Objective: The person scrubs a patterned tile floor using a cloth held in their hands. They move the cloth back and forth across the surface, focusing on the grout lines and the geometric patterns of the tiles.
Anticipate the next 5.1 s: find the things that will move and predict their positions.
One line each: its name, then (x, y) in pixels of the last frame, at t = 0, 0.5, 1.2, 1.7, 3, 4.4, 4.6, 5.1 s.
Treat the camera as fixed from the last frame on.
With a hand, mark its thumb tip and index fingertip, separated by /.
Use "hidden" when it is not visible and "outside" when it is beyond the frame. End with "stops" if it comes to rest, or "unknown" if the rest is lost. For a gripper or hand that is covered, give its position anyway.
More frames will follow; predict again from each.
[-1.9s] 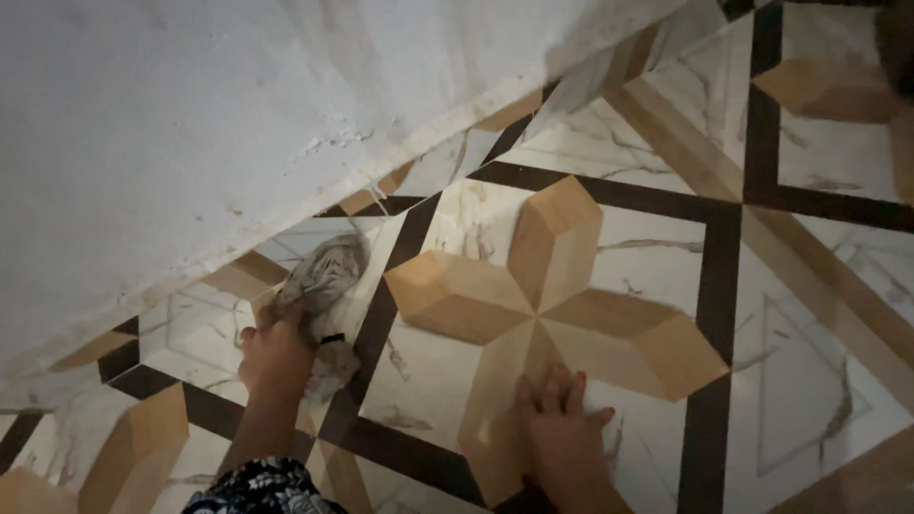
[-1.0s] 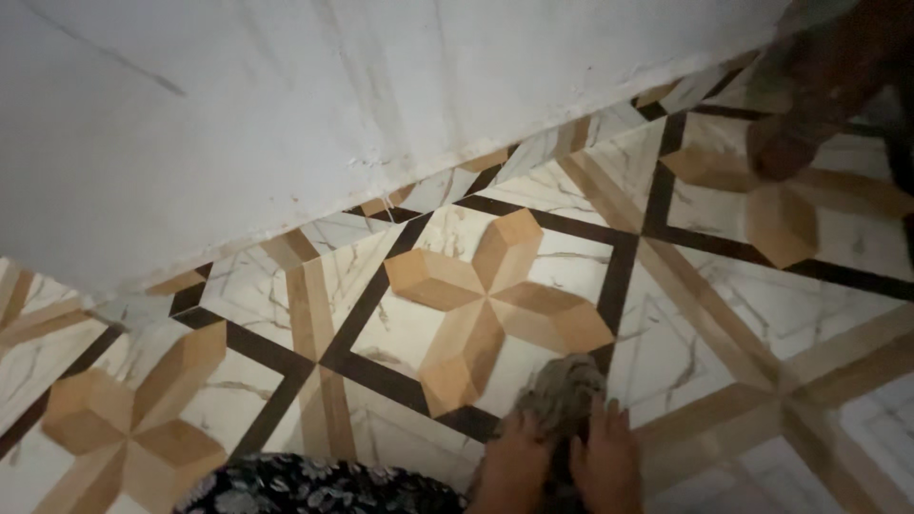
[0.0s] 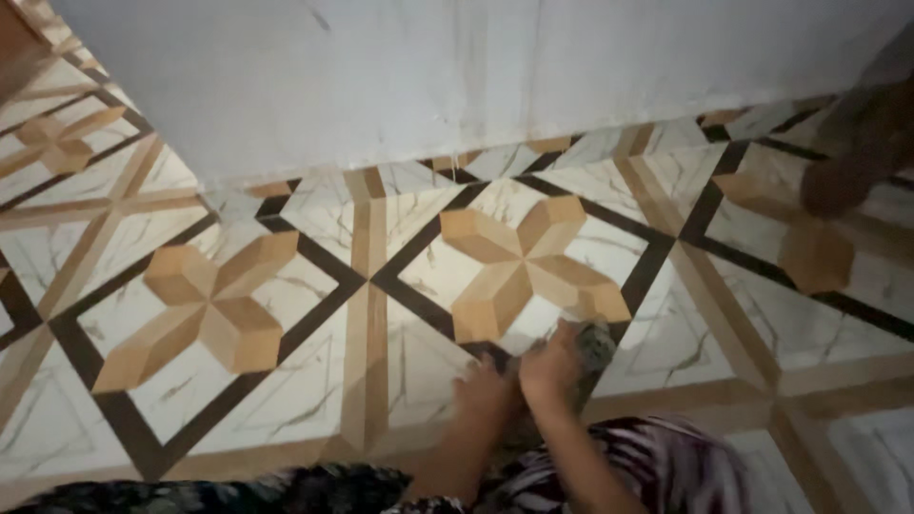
gray cleaning cloth: (583, 354) (553, 354) (462, 282) (439, 233) (394, 265) (521, 360) (478, 361) (441, 330)
left hand: (512, 392)/(506, 365) (539, 377)/(539, 345) (445, 298)/(458, 284) (422, 261)/(421, 254) (394, 297)/(389, 280) (511, 403)/(519, 376) (455, 381)/(461, 355) (434, 377)/(442, 344)
right hand: (537, 342)/(559, 315) (546, 350)/(559, 339) (468, 326)/(472, 295) (454, 354)/(471, 307) (492, 390)/(520, 337) (531, 343)/(540, 328) (528, 346)/(537, 333) (509, 342)/(516, 326)

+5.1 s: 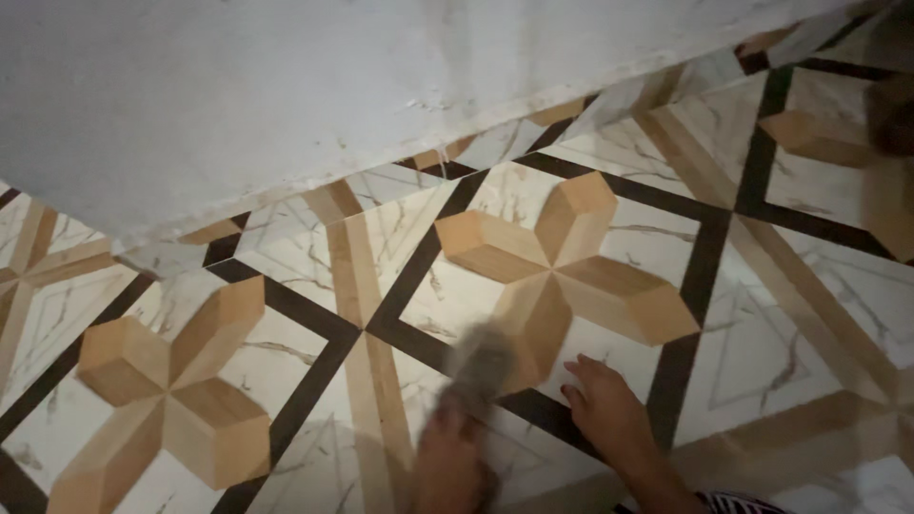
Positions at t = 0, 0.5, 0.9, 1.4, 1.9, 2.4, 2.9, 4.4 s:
gray cleaning cloth: (477, 383) (478, 358) (424, 263) (379, 223) (425, 218) (408, 243) (242, 266) (277, 285)
left hand: (480, 450)/(482, 401) (457, 397)/(470, 367) (410, 295)/(425, 271) (364, 247)/(371, 233) (429, 264)/(433, 233) (384, 278)/(404, 247) (252, 289)/(239, 286) (284, 305)/(277, 289)
right hand: (569, 389)/(572, 364) (540, 406)/(537, 367) (453, 334)/(454, 297) (460, 340)/(469, 279) (464, 334)/(474, 268) (456, 331)/(456, 270) (464, 332)/(436, 280) (471, 331)/(447, 278)

